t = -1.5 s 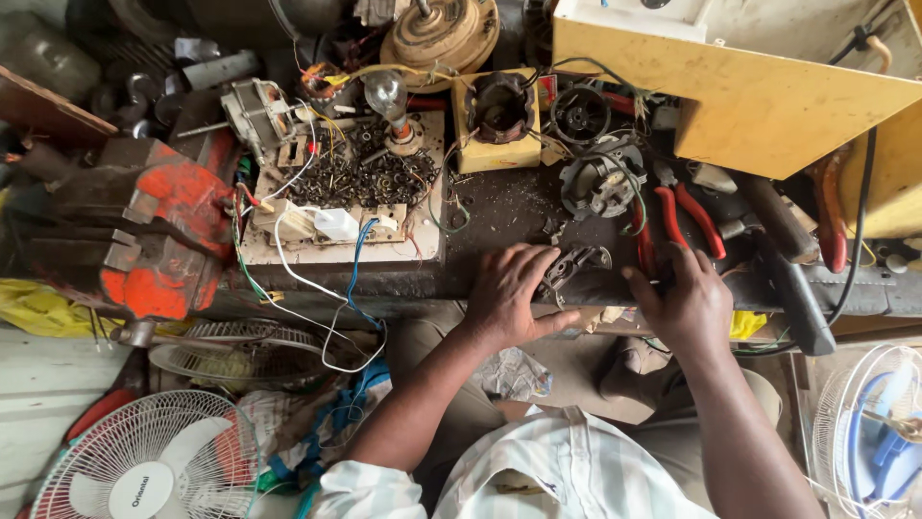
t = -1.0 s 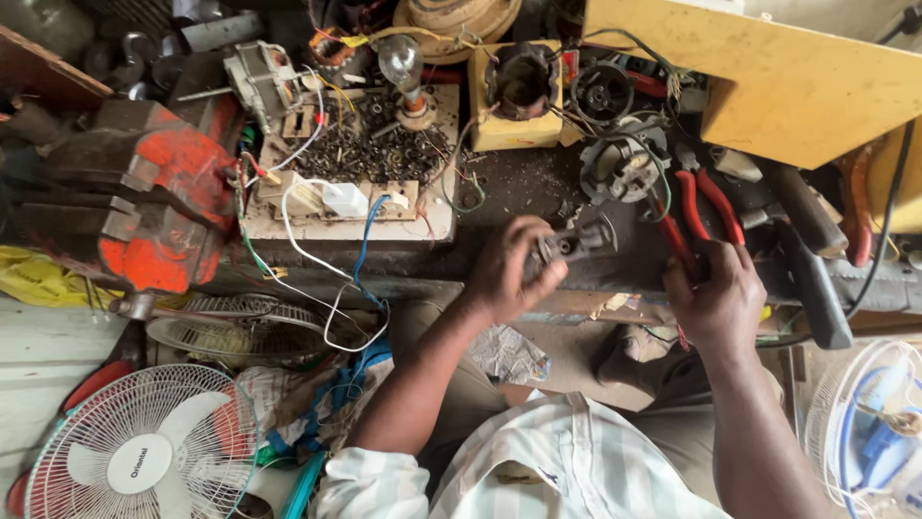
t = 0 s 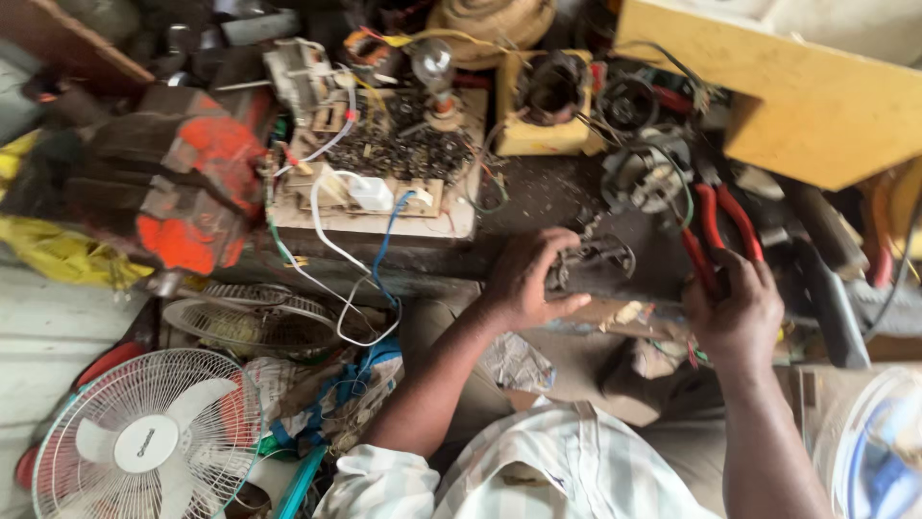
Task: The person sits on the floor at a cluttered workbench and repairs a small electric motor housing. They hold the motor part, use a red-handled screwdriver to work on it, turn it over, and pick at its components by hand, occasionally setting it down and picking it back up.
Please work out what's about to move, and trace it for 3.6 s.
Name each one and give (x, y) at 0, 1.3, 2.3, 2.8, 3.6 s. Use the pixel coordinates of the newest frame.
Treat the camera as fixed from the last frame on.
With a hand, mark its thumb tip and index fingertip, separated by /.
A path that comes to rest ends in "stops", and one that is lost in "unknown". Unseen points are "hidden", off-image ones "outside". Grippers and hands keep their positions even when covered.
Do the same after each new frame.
small metal motor end bracket: (591, 261) (603, 257) stops
red-handled screwdriver: (693, 248) (649, 314) (662, 303) (669, 300) (674, 292)
left hand: (584, 301)/(574, 242) (624, 276)/(598, 238) (609, 281)/(593, 228) (608, 277)/(597, 233) (609, 268)/(596, 231)
right hand: (699, 277)/(718, 259) (670, 384)/(668, 362) (680, 337)/(691, 314) (687, 334)/(694, 308) (696, 324)/(736, 311)

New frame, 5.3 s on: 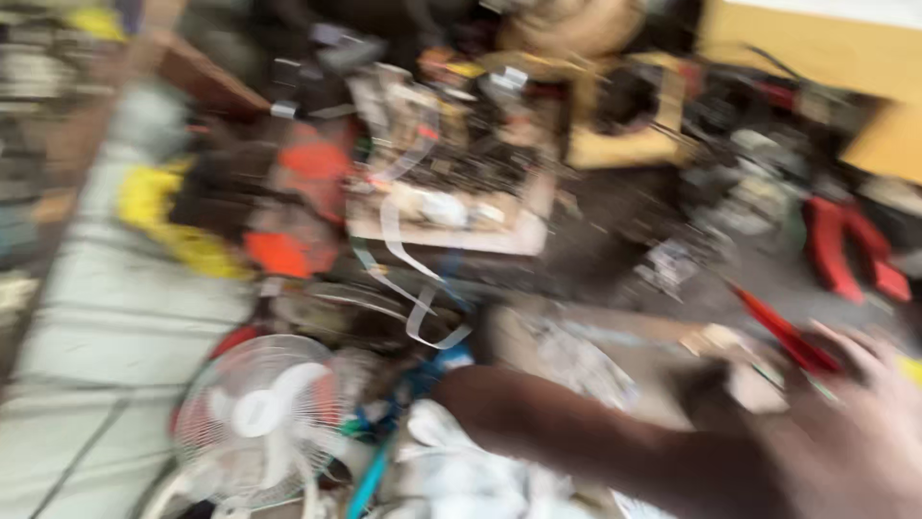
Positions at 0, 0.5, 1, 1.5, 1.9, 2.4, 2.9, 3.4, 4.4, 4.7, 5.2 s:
small metal motor end bracket: (670, 265) (677, 257) (679, 269) (685, 264) (690, 263) (690, 264) (692, 267) (690, 267) (689, 268) (681, 275) (679, 276)
red-handled screwdriver: (764, 317) (758, 309) (773, 307) (772, 314) (781, 306) (781, 306) (782, 308) (777, 313) (770, 320) (739, 362) (721, 363)
left hand: outside (693, 291)/(664, 224) (687, 308)/(675, 235) (689, 309)/(679, 235) (690, 310)/(680, 234) (689, 308)/(683, 238) (689, 307)/(690, 246) (688, 309)/(679, 230) (686, 300)/(682, 243) (675, 313)/(678, 246) (670, 316)/(677, 249)
right hand: (804, 371)/(816, 338) (779, 356)/(822, 325) (811, 344)/(851, 314) (800, 352)/(866, 320) (835, 345)/(887, 317) (845, 334)/(881, 320) (839, 338)/(872, 325) (815, 353)/(878, 331) (794, 366)/(834, 346) (765, 409)/(801, 394) (742, 411)/(759, 394)

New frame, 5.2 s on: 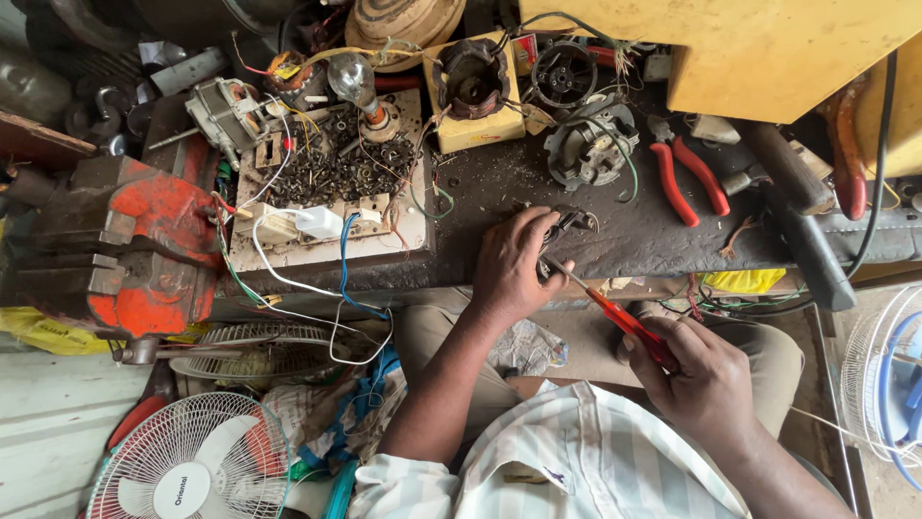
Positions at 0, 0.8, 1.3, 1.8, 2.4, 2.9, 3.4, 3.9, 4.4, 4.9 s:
small metal motor end bracket: (566, 236) (564, 237) (564, 238) (560, 235) (562, 235) (575, 229) (590, 219) (583, 229) (559, 238) (552, 237)
red-handled screwdriver: (608, 307) (606, 304) (605, 300) (609, 288) (612, 294) (629, 286) (661, 274) (636, 293) (597, 281) (573, 257)
left hand: (564, 275)/(552, 212) (567, 269)/(550, 210) (570, 272)/(551, 212) (577, 274)/(547, 209) (582, 273)/(548, 209) (586, 268)/(556, 205) (599, 263)/(571, 201) (595, 276)/(563, 207) (569, 274)/(551, 220) (567, 294)/(536, 227)
right hand: (633, 346)/(642, 326) (627, 342)/(640, 320) (633, 345)/(632, 320) (642, 310)/(659, 273) (638, 330)/(673, 283) (662, 324)/(685, 288) (685, 292)/(715, 261) (681, 318)/(697, 300) (615, 309)/(637, 255) (581, 285)/(581, 232)

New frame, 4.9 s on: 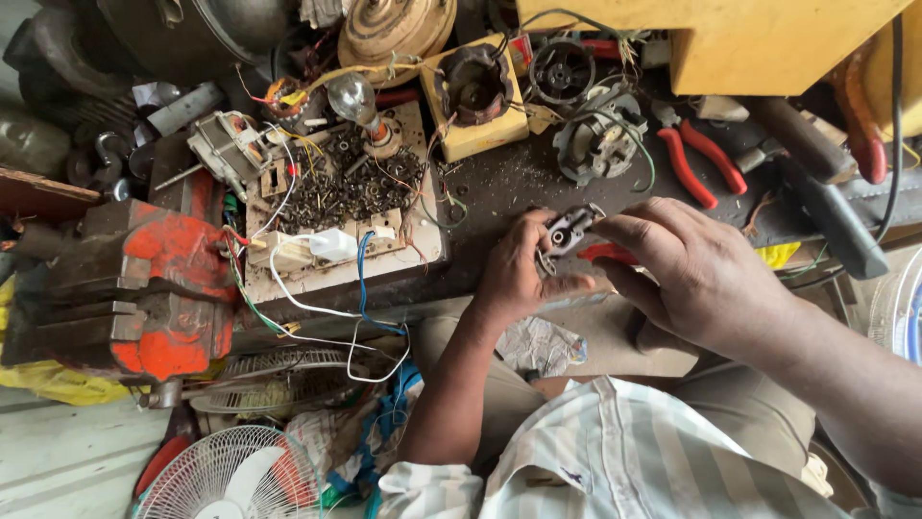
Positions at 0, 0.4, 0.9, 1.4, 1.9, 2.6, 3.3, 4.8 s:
small metal motor end bracket: (568, 234) (567, 235) (550, 244) (578, 247) (586, 247) (578, 251) (576, 237) (573, 235)
red-handled screwdriver: (598, 252) (551, 252) (497, 275) (347, 315) (290, 342) (342, 325) (360, 318) (339, 309)
left hand: (590, 290)/(549, 225) (586, 283)/(539, 245) (566, 281)/(544, 233) (580, 279)/(563, 227) (588, 277)/(568, 228) (582, 271)/(559, 250) (580, 259)/(551, 219) (581, 256)/(551, 210)
right hand: (609, 279)/(604, 226) (614, 288)/(620, 245) (583, 247)/(581, 200) (596, 272)/(598, 217) (605, 299)/(580, 247) (601, 279)/(597, 223) (608, 283)/(599, 227) (615, 247)/(590, 199)

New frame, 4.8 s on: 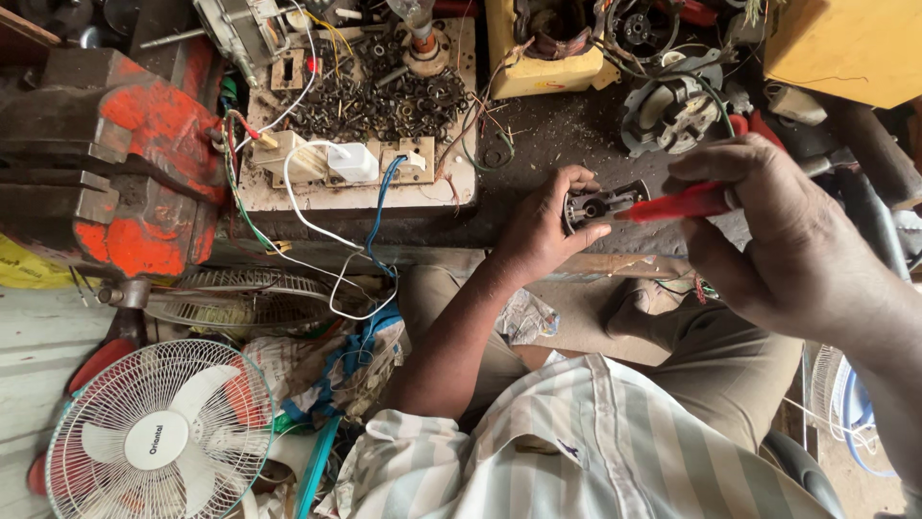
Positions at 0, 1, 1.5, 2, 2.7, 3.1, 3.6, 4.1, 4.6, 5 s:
red-handled screwdriver: hidden (708, 231) (695, 153) stops
left hand: (605, 230)/(587, 174) (603, 229)/(585, 169) (595, 225)/(576, 149) (594, 238)/(584, 165) (595, 237)/(588, 165) (595, 237)/(589, 160) stops
right hand: (686, 224)/(683, 166) (735, 261)/(757, 265) (645, 212)/(659, 192) (616, 227)/(603, 192) (610, 221)/(599, 198) (617, 221)/(603, 200) (611, 218)/(600, 198) (619, 220)/(601, 200) (609, 221)/(608, 205) (645, 217)/(632, 180)

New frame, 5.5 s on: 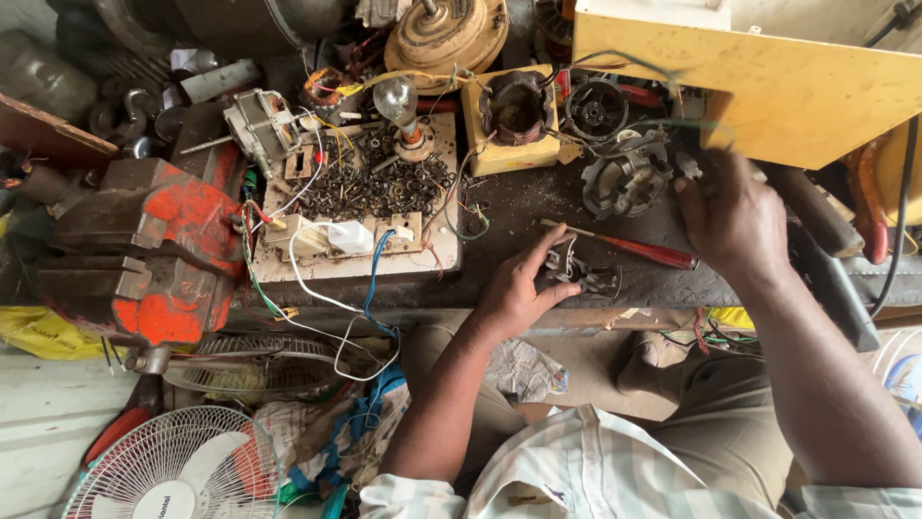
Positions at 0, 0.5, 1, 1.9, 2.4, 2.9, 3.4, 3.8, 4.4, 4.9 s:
right hand: (684, 183)/(709, 161) (723, 209)/(730, 209) (590, 273)/(584, 251) (604, 280)/(595, 266) (598, 282)/(589, 266) (602, 285)/(591, 266) (604, 285)/(593, 270) (603, 285)/(597, 269) (603, 286)/(597, 269) (598, 282)/(587, 262)

